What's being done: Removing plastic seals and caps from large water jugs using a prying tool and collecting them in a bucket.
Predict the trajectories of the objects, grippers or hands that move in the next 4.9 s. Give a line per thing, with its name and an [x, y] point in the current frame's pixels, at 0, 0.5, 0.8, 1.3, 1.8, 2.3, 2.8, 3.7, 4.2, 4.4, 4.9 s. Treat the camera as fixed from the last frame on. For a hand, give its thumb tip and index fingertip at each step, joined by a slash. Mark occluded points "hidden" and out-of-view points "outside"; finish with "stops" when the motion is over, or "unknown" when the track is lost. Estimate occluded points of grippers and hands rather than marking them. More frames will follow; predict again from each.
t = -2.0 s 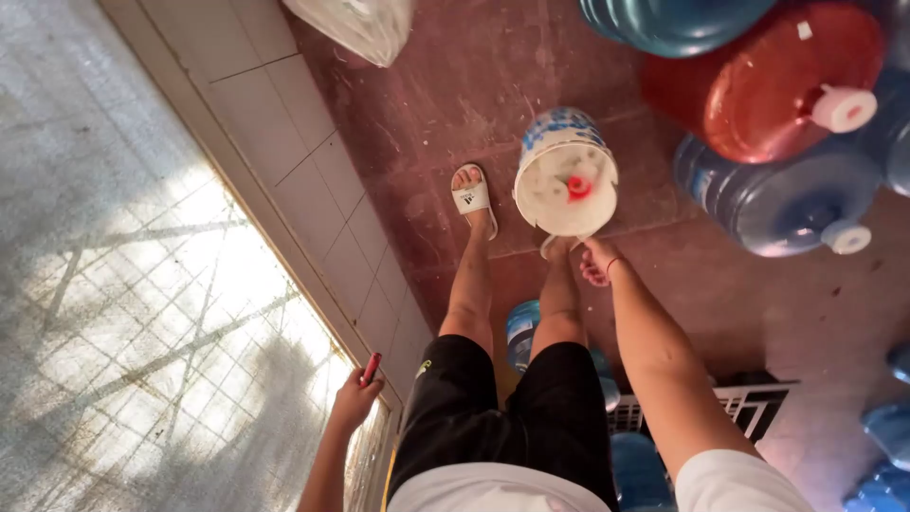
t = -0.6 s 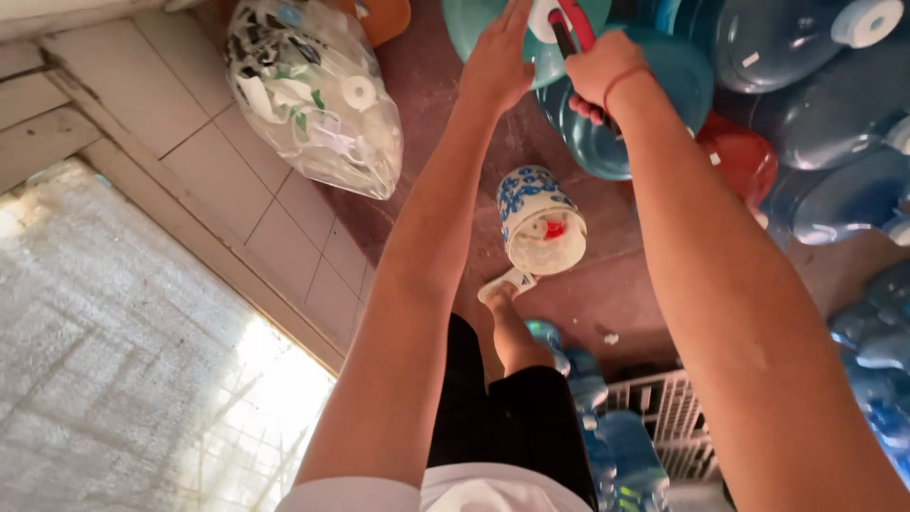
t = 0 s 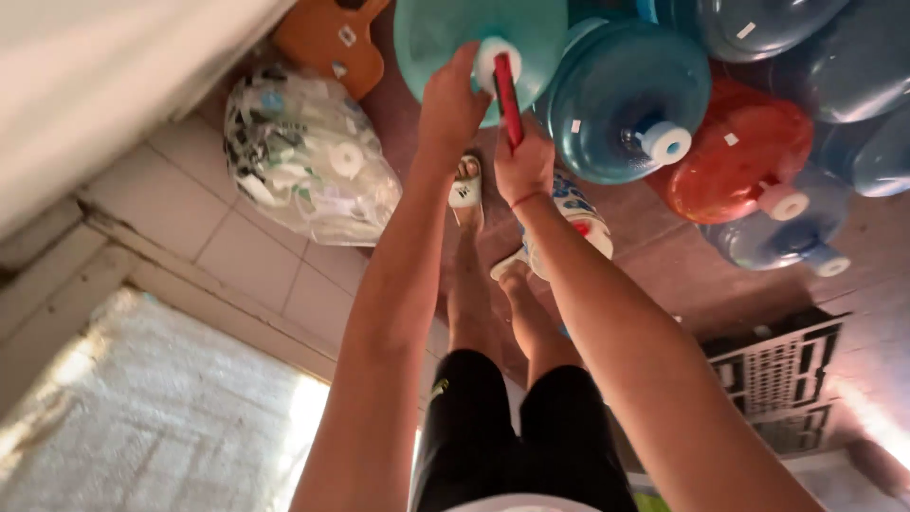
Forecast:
red and black prying tool: [509, 105] [514, 208] [682, 228] [647, 158] [653, 265] [769, 283] [780, 212] [691, 223] [606, 371] [604, 393] [583, 413]
white jug cap: [496, 63] [490, 166] [583, 159] [585, 203] [586, 241] [666, 246] hidden hidden hidden [586, 408] hidden
white jug cap: [665, 142] [665, 142] [665, 142] [665, 142] [685, 239] [747, 238] hidden hidden [682, 388] [656, 418] hidden
white jug cap: [783, 202] [783, 202] [783, 202] [783, 202] [783, 202] [783, 202] [783, 202] [715, 199] [613, 358] [620, 383] hidden
left hand: [482, 95]/[477, 45] [503, 166]/[478, 125] [627, 168]/[605, 116] [608, 157]/[614, 101] [624, 241]/[619, 180] [718, 239]/[703, 196] [692, 172]/[736, 147] [697, 180]/[753, 147] [636, 401]/[637, 353] [631, 414]/[608, 380] [621, 312]/[579, 274]
right hand: [507, 122]/[509, 133] [509, 204]/[501, 201] [670, 228]/[659, 252] [637, 171]/[618, 187] [647, 255]/[644, 263] [754, 288]/[745, 311] [755, 221]/[757, 238] [691, 220]/[682, 224] [605, 382]/[602, 390] [600, 413]/[599, 420] [574, 423]/[574, 436]

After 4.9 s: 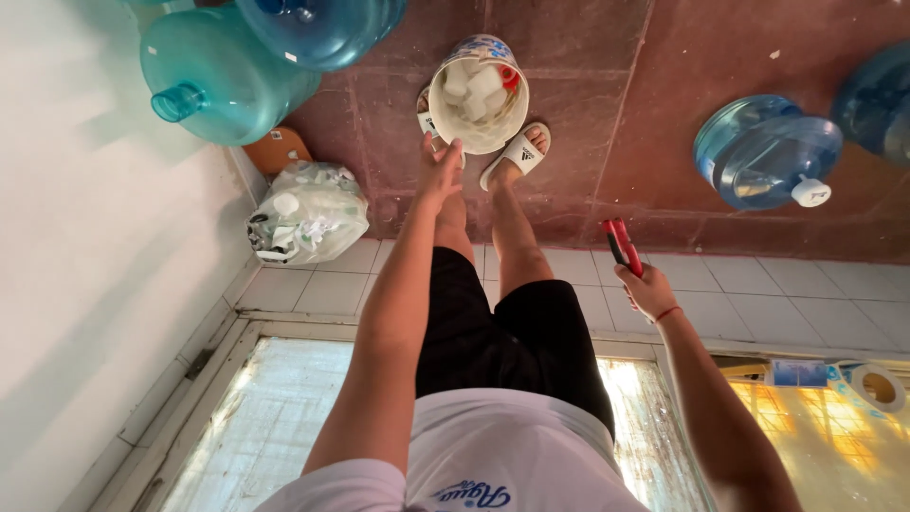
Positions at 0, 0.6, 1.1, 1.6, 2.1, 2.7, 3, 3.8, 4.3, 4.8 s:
red and black prying tool: [623, 252] [652, 33] outside outside [655, 201] [743, 119] [681, 7] outside outside outside
white jug cap: outside outside outside outside [669, 50] hidden hidden hidden hidden hidden
left hand: [460, 135]/[427, 136] [469, 66]/[440, 52] outside outside [681, 39]/[595, 28] [502, 120]/[458, 95] [466, 81]/[443, 75] unknown
right hand: [618, 269]/[626, 284] [638, 58]/[640, 88] outside outside [650, 208]/[650, 209] [723, 128]/[718, 161] [662, 31]/[662, 69] outside/[646, 16] outside/[632, 10] outside

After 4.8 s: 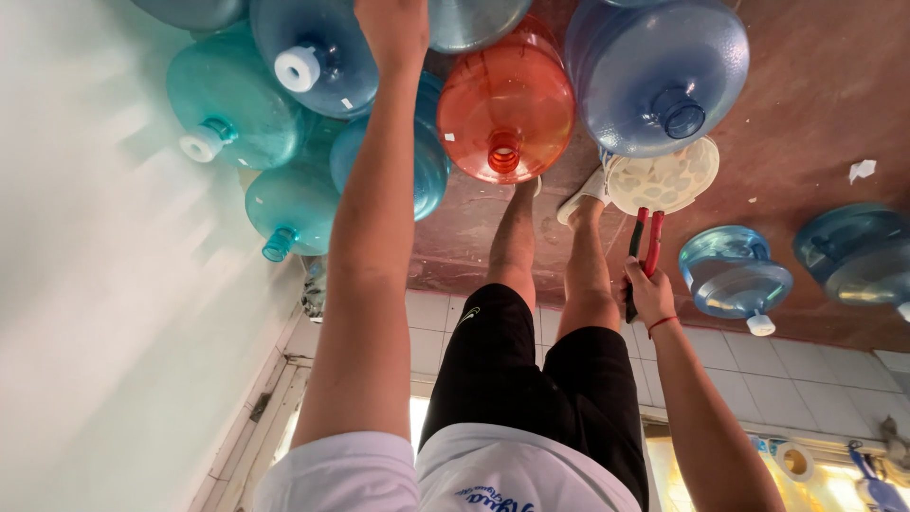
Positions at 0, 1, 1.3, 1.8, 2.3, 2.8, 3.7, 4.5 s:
red and black prying tool: [644, 252] [679, 307] [667, 331] [638, 371] [583, 345] [645, 327] [715, 62] outside
left hand: outside/[392, 2] [438, 382]/[444, 381] [386, 341]/[388, 342] [375, 310]/[373, 307] [421, 339]/[426, 333] [491, 338]/[488, 321] [539, 145]/[534, 115] [637, 7]/outside
right hand: [624, 257]/[625, 280] [676, 319]/[688, 333] [653, 348]/[688, 352] [629, 389]/[658, 402] [570, 361]/[597, 359] [631, 345]/[637, 347] [694, 100]/[682, 133] outside

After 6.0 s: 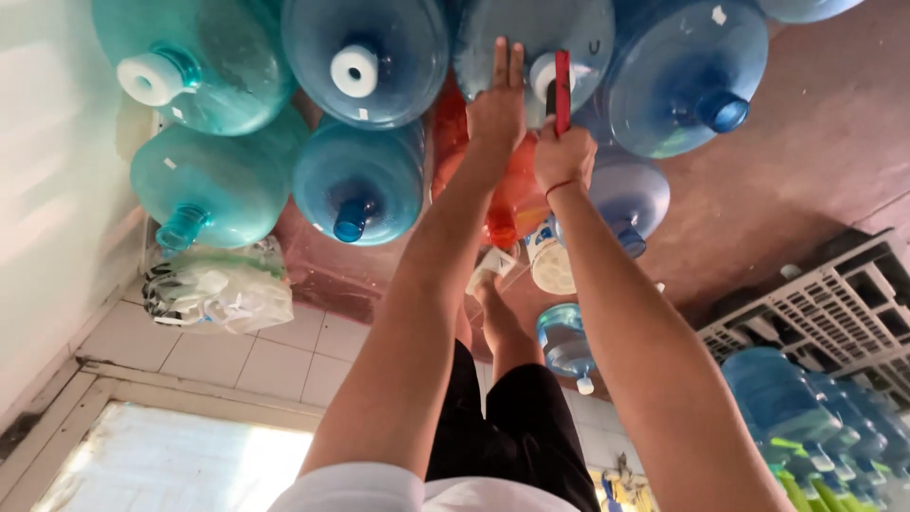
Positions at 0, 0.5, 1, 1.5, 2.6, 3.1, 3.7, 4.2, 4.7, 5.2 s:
red and black prying tool: [559, 97] [550, 107] [500, 257] [360, 79] hidden [372, 100] [405, 236] [180, 192] [155, 70] [190, 123]
white jug cap: hidden hidden [368, 251] hidden hidden hidden [334, 275] hidden hidden hidden
white jug cap: [549, 75] [547, 60] [354, 229] hidden hidden hidden [298, 255] hidden hidden hidden
white jug cap: [354, 70] [354, 70] [354, 70] [354, 70] [354, 70] [356, 60] [373, 207] [158, 220] [187, 81] [147, 79]
left hand: [513, 102]/[514, 45] [516, 114]/[505, 46] [354, 224]/[360, 203] [384, 103]/[337, 41] [356, 96]/[335, 47] [361, 84]/[327, 24] [338, 263]/[301, 191] [177, 234]/[173, 219] [205, 83]/[144, 65] [191, 97]/[147, 80]
right hand: [552, 116]/[543, 141] [539, 130]/[537, 139] [496, 264]/[512, 282] [369, 107]/[386, 121] unknown

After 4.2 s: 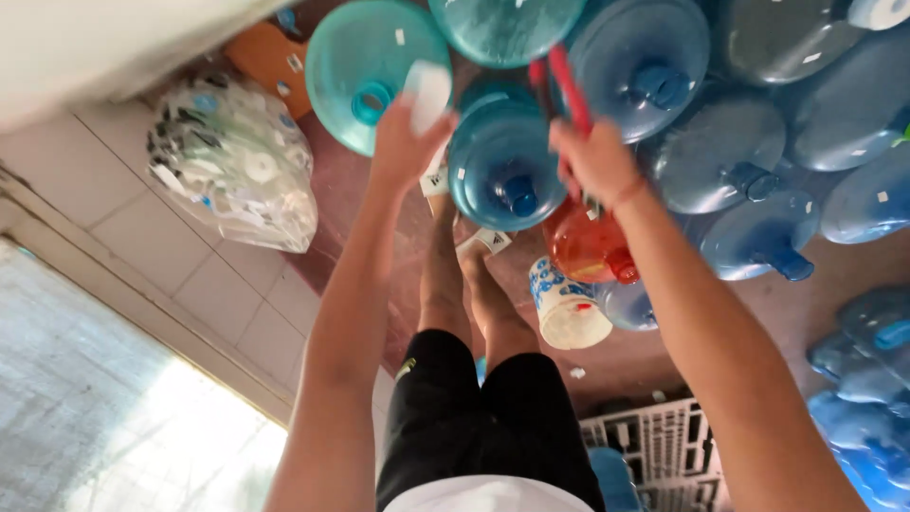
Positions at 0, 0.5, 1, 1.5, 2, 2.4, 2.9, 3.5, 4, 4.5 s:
red and black prying tool: [564, 102] outside [512, 37] [531, 136] [514, 410] [503, 455] [424, 474] outside [710, 494] [779, 428]
white jug cap: hidden hidden hidden [455, 86] [447, 381] [512, 406] hidden hidden hidden hidden
white jug cap: [427, 94] outside outside [451, 20] [463, 360] [541, 379] hidden hidden hidden hidden
white jug cap: outside outside outside [522, 86] [474, 343] [534, 411] hidden hidden hidden hidden
left hand: [463, 123]/[428, 102] [505, 10]/outside [498, 13]/outside [484, 56]/[458, 40] [465, 382]/[465, 344] [537, 414]/[530, 374] [495, 380]/[482, 358] [500, 446]/[487, 439] [614, 435]/[597, 417] [779, 420]/[757, 395]
right hand: [549, 134]/[558, 171] [544, 15]/[548, 26] [510, 48]/[509, 72] [527, 129]/[527, 123] [521, 422]/[526, 397] [493, 465]/[491, 468] [411, 484]/[406, 482] outside [698, 495]/[691, 494] outside

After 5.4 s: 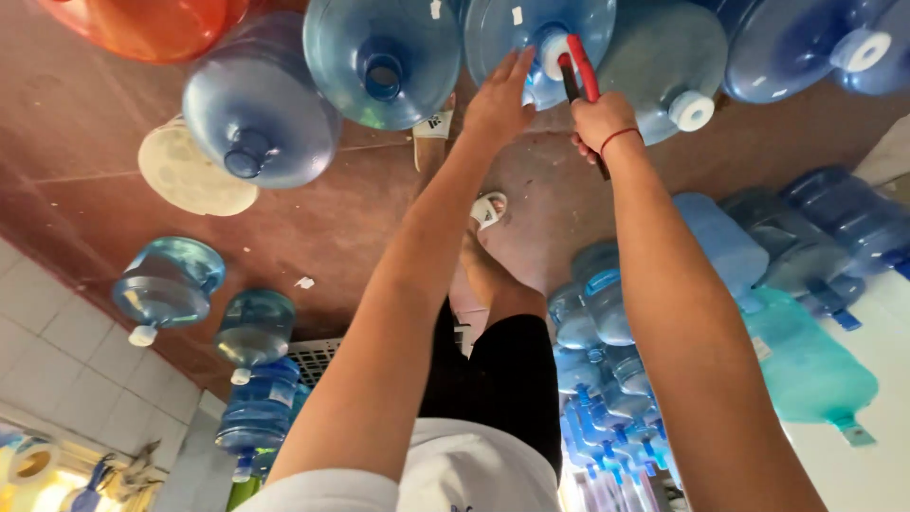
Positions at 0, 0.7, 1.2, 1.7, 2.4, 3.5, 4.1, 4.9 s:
red and black prying tool: [582, 82] [540, 120] [549, 228] [695, 142] [660, 132] [880, 101] [815, 82] outside
white jug cap: [556, 54] [539, 73] [550, 199] hidden hidden hidden hidden hidden
white jug cap: [691, 110] [691, 110] [691, 110] [691, 110] [688, 98] [816, 98] [886, 147] outside
white jug cap: [860, 50] [860, 50] [860, 50] [860, 50] [860, 50] [860, 50] [828, 44] outside
left hand: [531, 109]/[531, 48] [509, 74]/[503, 45] [572, 183]/[564, 177] [621, 140]/[630, 109] [629, 138]/[632, 73] [762, 120]/[799, 65] [781, 80]/outside outside
right hand: [581, 108]/[576, 122] [537, 121]/[532, 126] [538, 237]/[539, 250] [680, 150]/[682, 169] [654, 141]/[641, 148] [857, 122]/[846, 153] [810, 82]/[790, 112] outside

